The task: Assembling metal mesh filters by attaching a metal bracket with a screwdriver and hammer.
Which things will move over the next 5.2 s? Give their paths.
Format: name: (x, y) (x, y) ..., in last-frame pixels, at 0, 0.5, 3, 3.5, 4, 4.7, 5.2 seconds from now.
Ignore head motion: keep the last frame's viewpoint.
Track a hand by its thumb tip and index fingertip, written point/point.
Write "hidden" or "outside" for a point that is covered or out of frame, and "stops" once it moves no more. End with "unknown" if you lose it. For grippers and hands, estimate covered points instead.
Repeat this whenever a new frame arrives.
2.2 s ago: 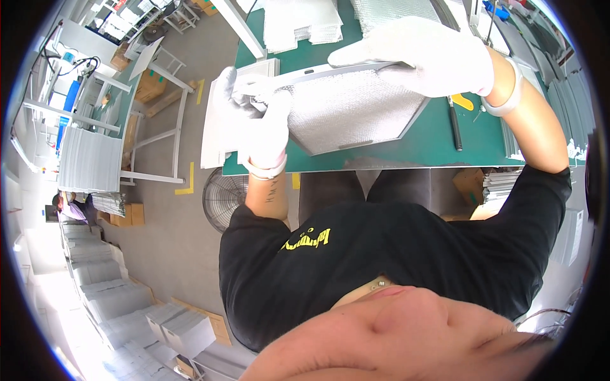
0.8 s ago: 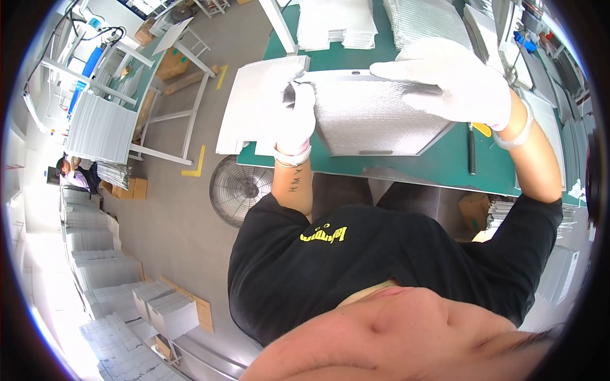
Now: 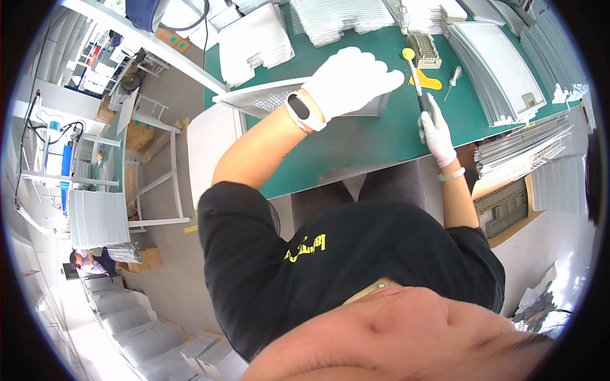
framed metal mesh filter: (295, 97) (302, 90) (313, 71) (311, 67) (302, 73) (309, 73) (319, 155)
mallet with black handle: (417, 88) (405, 108) (412, 112) stops
electric screwdriver with screw feeder: hidden hidden hidden (404, 8) (376, 15) (388, 17) (379, 11)
left hand: (374, 83)/(391, 74) (374, 69)/(368, 68) (405, 67)/(391, 64) (401, 71)/(395, 65) (404, 72)/(395, 67) (395, 78)/(388, 72) (317, 222)/(321, 214)
right hand: (425, 114)/(427, 96) (407, 127)/(395, 118) unknown

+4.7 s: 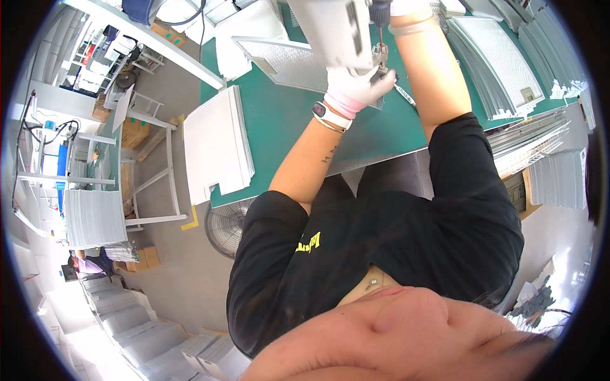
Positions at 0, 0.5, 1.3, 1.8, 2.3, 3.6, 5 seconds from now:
framed metal mesh filter: (303, 67) (316, 147) (380, 175) (385, 181) (400, 191) (351, 117) (501, 56)
electric screwdriver with screw feeder: (380, 10) outside (395, 44) (395, 66) (390, 41) hidden hidden
notched flat mesh sheet: (214, 145) (214, 145) (214, 145) (214, 145) (214, 145) (214, 145) (201, 146)
left hand: (389, 69)/(382, 63) (316, 216)/(319, 208) (359, 174)/(345, 164) (355, 179)/(355, 166) (378, 191)/(374, 171) (347, 44)/(331, 42) (208, 167)/(193, 165)
right hand: outside outside outside (442, 10)/outside (365, 62)/(306, 60) (400, 30)/outside (509, 100)/(514, 93)

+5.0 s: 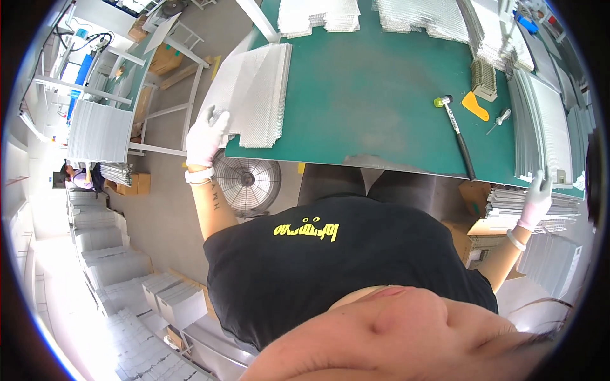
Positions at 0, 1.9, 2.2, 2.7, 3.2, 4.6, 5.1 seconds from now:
notched flat mesh sheet: (234, 90) (364, 108) (367, 108) (367, 108) hidden hidden hidden
notched corrugated mesh sheet: (317, 10) (317, 10) outside (326, 11) (363, 97) (364, 97) hidden
notched flat mesh sheet: hidden hidden hidden hidden hidden (264, 81) (246, 92)
left hand: (234, 114)/(218, 107) (298, 10)/outside outside (262, 48)/(267, 38) (331, 136)/(312, 113) (225, 137)/(215, 119) (224, 119)/(211, 106)
right hand: (541, 171)/(547, 166) (398, 113)/(392, 94) (398, 112)/(392, 93) (402, 113)/(400, 96) (399, 147)/(413, 123) (397, 116)/(407, 99) (417, 113)/(427, 96)

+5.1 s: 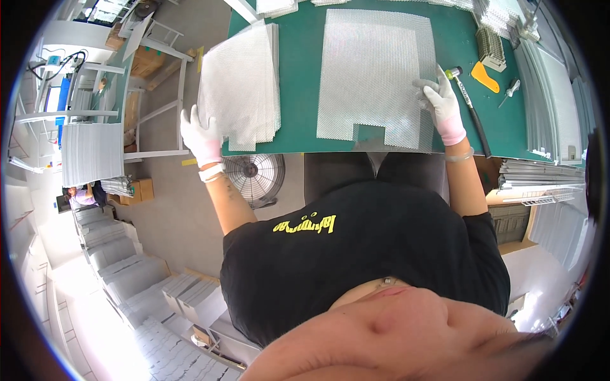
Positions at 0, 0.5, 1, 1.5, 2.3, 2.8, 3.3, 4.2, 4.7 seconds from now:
notched corrugated mesh sheet: outside outside outside outside outside outside outside (374, 69) (373, 73)
left hand: (215, 115)/(199, 105) (332, 109)/(318, 85) (332, 109)/(323, 89) (332, 111)/(322, 91) (343, 110)/(342, 89) outside outside (342, 118)/(315, 96) (346, 116)/(320, 93)
right hand: (426, 87)/(434, 67) (412, 89)/(433, 65) (409, 92)/(424, 67) (408, 91)/(418, 73) outside outside outside (423, 112)/(424, 89) (413, 112)/(419, 89)

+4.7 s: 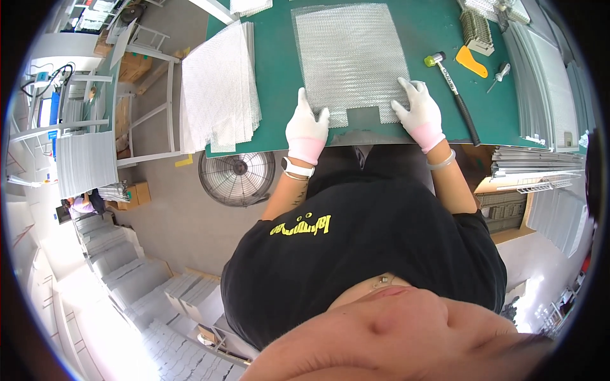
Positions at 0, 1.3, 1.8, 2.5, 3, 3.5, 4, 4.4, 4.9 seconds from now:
notched flat mesh sheet: (216, 88) (216, 88) (200, 84) (349, 58) (352, 64) stops
left hand: (327, 110)/(299, 88) (302, 104)/(287, 83) (197, 111)/(183, 115) (328, 106)/(296, 83) (328, 99)/(299, 76) (327, 100)/(299, 77) (325, 101)/(321, 75) (318, 107)/(299, 76) (329, 110)/(315, 80)
right hand: (396, 102)/(402, 78) (336, 90)/(333, 69) (226, 100)/(213, 78) (406, 95)/(409, 74) (400, 94)/(403, 75) (399, 97)/(403, 78) (451, 11)/(457, 4) outside unknown

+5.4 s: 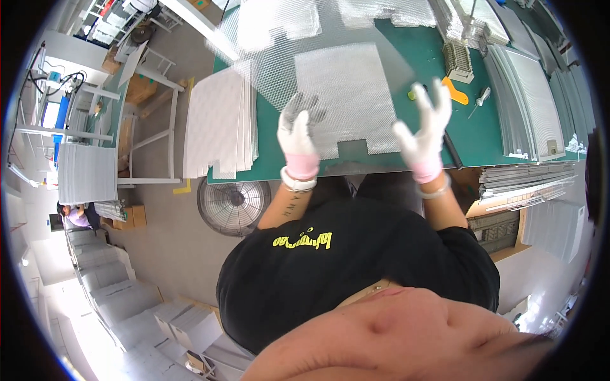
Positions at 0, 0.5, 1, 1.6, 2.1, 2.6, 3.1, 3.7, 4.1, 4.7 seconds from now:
notched shiny mesh sheet: (324, 74) (338, 97) (346, 100) (349, 100) (351, 121) (346, 128) stops
small gray latch bracket: hidden hidden hidden hidden (467, 74) (355, 204) (354, 197) (363, 183) stops
left hand: (304, 112)/(296, 93) (324, 135)/(296, 109) (331, 132)/(308, 108) (329, 130)/(321, 104) (332, 155)/(324, 127) (351, 199)/(364, 191) (349, 196)/(356, 188) (343, 178)/(352, 183) (341, 179)/(348, 176) (354, 182)/(359, 184)
right hand: (387, 125)/(414, 85) (385, 134)/(394, 106) (386, 133)/(394, 109) (451, 85)/(454, 76) (468, 80)/(472, 75) (352, 232)/(364, 222) (359, 202)/(360, 196) (372, 182)/(366, 184) (370, 182)/(368, 185) (380, 174)/(375, 176)

